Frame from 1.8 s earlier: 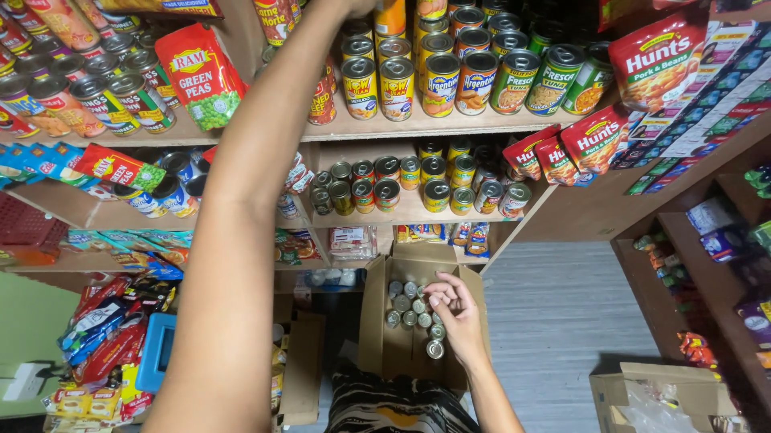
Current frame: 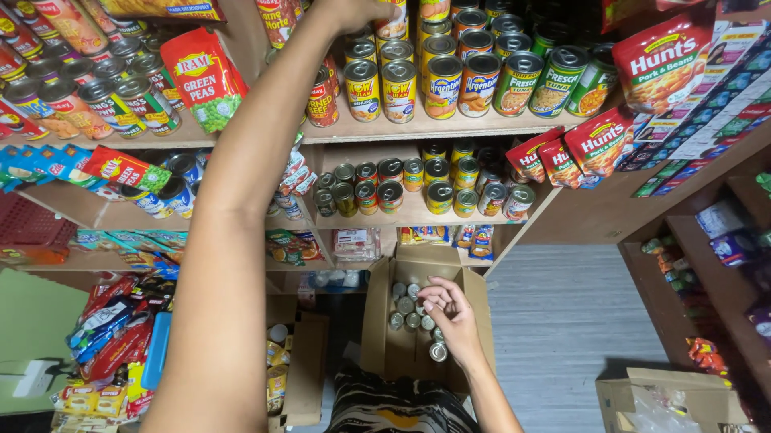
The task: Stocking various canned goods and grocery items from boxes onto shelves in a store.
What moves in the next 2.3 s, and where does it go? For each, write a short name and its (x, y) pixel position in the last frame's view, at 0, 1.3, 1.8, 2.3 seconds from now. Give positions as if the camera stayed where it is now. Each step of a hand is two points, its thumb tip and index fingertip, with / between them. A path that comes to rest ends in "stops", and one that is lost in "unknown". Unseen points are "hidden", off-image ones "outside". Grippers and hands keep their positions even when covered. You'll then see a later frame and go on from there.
left hand: (397, 16)/(381, 14) (380, 48)/(374, 33) (382, 47)/(374, 31) (368, 31)/(351, 26)

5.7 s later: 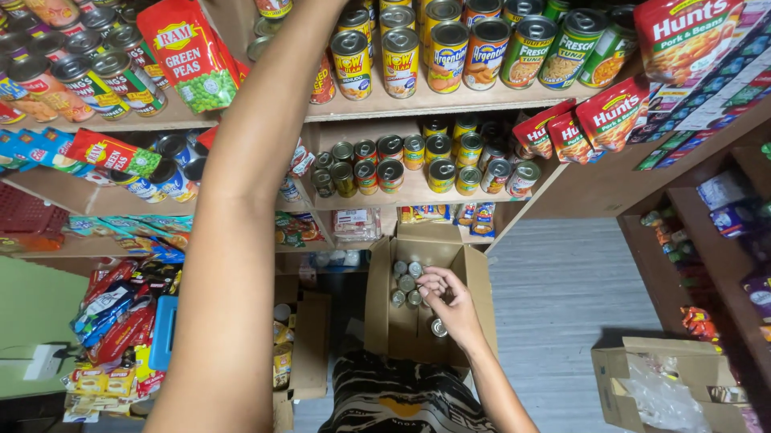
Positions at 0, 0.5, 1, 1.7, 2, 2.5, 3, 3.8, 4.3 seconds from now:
short maroon and white can: (438, 327) (438, 327) (438, 327) (430, 319) (431, 308) (371, 289) (341, 258) (285, 152) (287, 164)
right hand: (424, 290)/(424, 271) (430, 282)/(431, 265) (424, 324)/(434, 317) (409, 298)/(434, 298) (415, 296)/(430, 301) (364, 276)/(366, 261) (325, 260)/(326, 239) (314, 258)/(317, 235) (326, 267)/(330, 246)

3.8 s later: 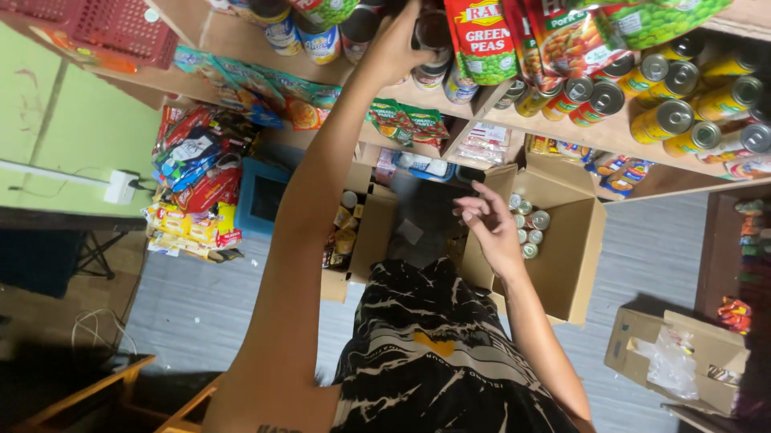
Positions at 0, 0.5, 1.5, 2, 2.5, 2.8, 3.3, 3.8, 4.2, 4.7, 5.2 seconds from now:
white can with red-orange logo: (529, 250) (529, 250) (529, 250) (529, 250) (529, 250) (536, 256) (647, 270) (754, 225) outside outside outside
left hand: (433, 54)/(423, 5) (432, 50)/(434, 23) (553, 288)/(557, 273) (548, 271)/(551, 256) (534, 252)/(538, 242) (551, 267)/(547, 245) (671, 280)/(674, 253) outside outside outside outside
right hand: (467, 214)/(474, 183) (472, 224)/(480, 198) (556, 304)/(562, 293) (582, 307)/(586, 298) (598, 313)/(598, 301) (601, 312)/(601, 301) (676, 305)/(693, 286) (735, 317)/(770, 299) (758, 328)/outside (742, 325)/(756, 305) (720, 320)/(733, 300)

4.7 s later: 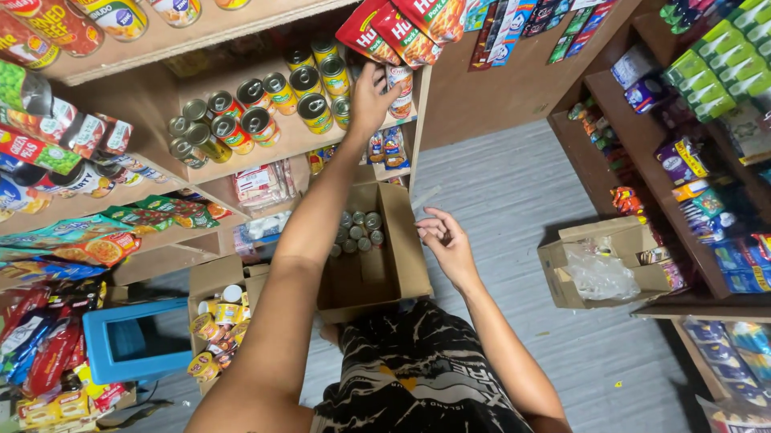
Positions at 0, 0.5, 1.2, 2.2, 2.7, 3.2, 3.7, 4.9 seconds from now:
white can with red-orange logo: (399, 81) (396, 84) hidden hidden hidden hidden (367, 71) (367, 71)
wide red can: (372, 221) (372, 221) (372, 221) (363, 222) (355, 208) (337, 238) (321, 227) (243, 83)
left hand: (403, 85)/(389, 58) (397, 90)/(383, 63) (347, 229)/(337, 216) (364, 223)/(366, 216) (363, 216)/(351, 196) (334, 229)/(347, 239) (314, 248)/(307, 197) (251, 104)/(239, 63)
right hand: (423, 232)/(425, 210) (413, 237)/(414, 216) (376, 265)/(379, 242) (384, 262)/(377, 255) (383, 263)/(380, 249) (330, 252)/(341, 218) (346, 217)/(332, 239) (334, 217)/(320, 218)

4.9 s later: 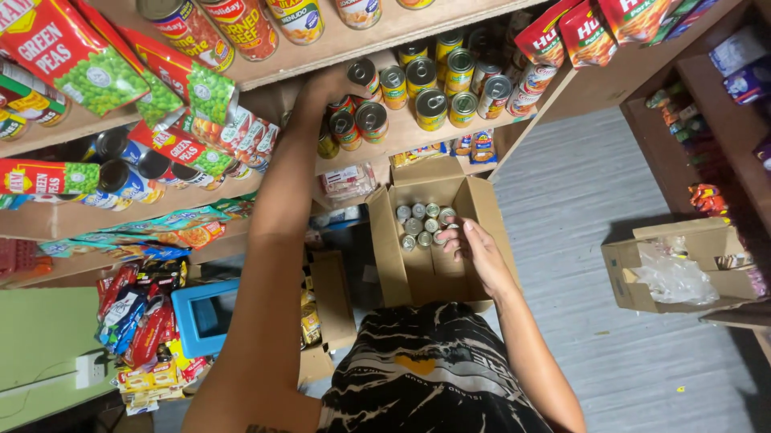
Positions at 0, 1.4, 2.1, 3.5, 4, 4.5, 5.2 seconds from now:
olive-gold can: (424, 239) (424, 239) (424, 239) (424, 239) (424, 239) (416, 239) (465, 244)
left hand: (368, 98)/(357, 55) (365, 85)/(357, 63) (365, 92)/(371, 58) (438, 255)/(436, 240) (424, 247)/(417, 229) (412, 238)/(410, 226) (448, 255)/(443, 230)
right hand: (468, 223)/(447, 221) (466, 224)/(447, 222) (466, 223)/(447, 220) (467, 266)/(473, 248) (462, 255)/(474, 238) (466, 274)/(460, 258) (475, 247)/(474, 224)

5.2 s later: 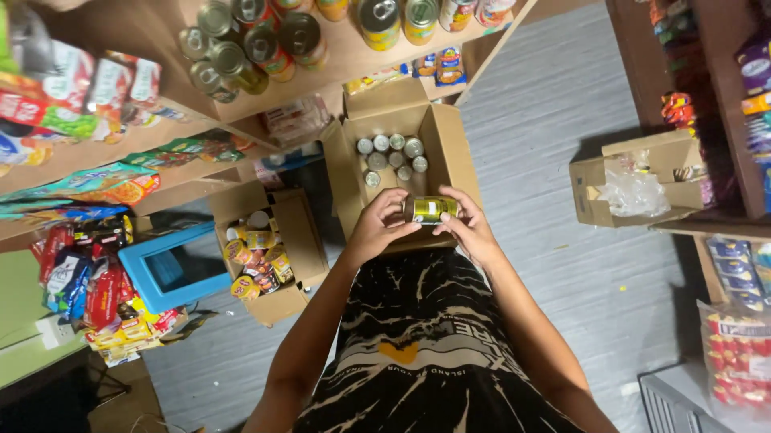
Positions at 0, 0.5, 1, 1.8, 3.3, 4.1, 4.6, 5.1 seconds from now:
olive-gold can: (432, 210) (403, 208) (384, 203) (383, 188) outside hidden hidden hidden
left hand: (414, 227)/(408, 196) (404, 230)/(390, 198) (387, 219)/(372, 174) (381, 206)/(375, 181) outside outside (267, 39)/(232, 4) (397, 195)/(388, 180)
right hand: (444, 215)/(443, 187) (423, 210)/(429, 180) (404, 196)/(398, 178) (387, 221)/(390, 183) (392, 215)/(389, 187) (397, 217)/(396, 192) (417, 202)/(414, 182) (411, 216)/(412, 204)

